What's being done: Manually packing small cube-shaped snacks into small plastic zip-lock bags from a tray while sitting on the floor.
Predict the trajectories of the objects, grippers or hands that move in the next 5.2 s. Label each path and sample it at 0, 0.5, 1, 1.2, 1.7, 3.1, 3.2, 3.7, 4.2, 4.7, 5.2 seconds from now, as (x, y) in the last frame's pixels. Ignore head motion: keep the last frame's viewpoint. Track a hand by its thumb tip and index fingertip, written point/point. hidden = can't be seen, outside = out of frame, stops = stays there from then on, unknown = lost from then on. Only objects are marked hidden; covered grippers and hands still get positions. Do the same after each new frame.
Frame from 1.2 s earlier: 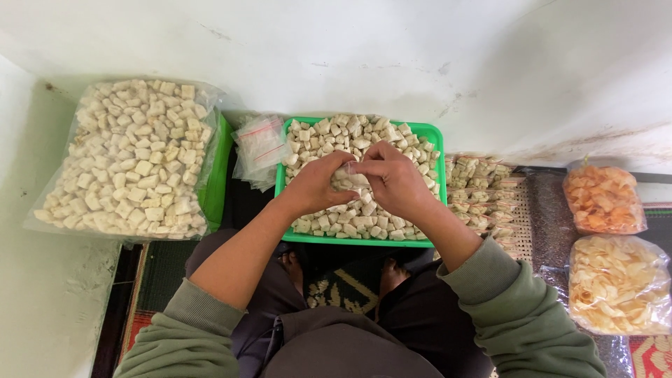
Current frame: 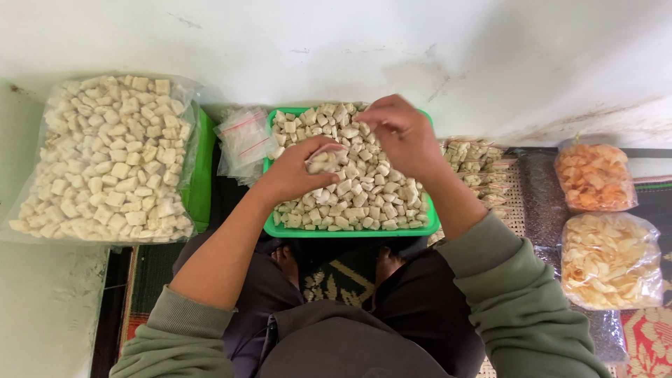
small clear zip-lock bag of snack cubes: (324, 161) (313, 153) (313, 152) (311, 152) (310, 150) (307, 146) (307, 146) (308, 146) (310, 148) (310, 147) (316, 148)
left hand: (336, 183)/(339, 148) (332, 170)/(328, 136) (331, 169)/(328, 134) (330, 168)/(327, 132) (331, 167)/(324, 130) stops
right hand: (373, 124)/(355, 120) (374, 152)/(371, 148) (337, 169)/(344, 168) (338, 172)/(345, 172) (337, 173)/(342, 172) (343, 167)/(348, 166) (344, 161)/(350, 159) (357, 157)/(359, 153) (359, 155)/(361, 153) (351, 160)/(355, 154) (356, 138)/(359, 128)

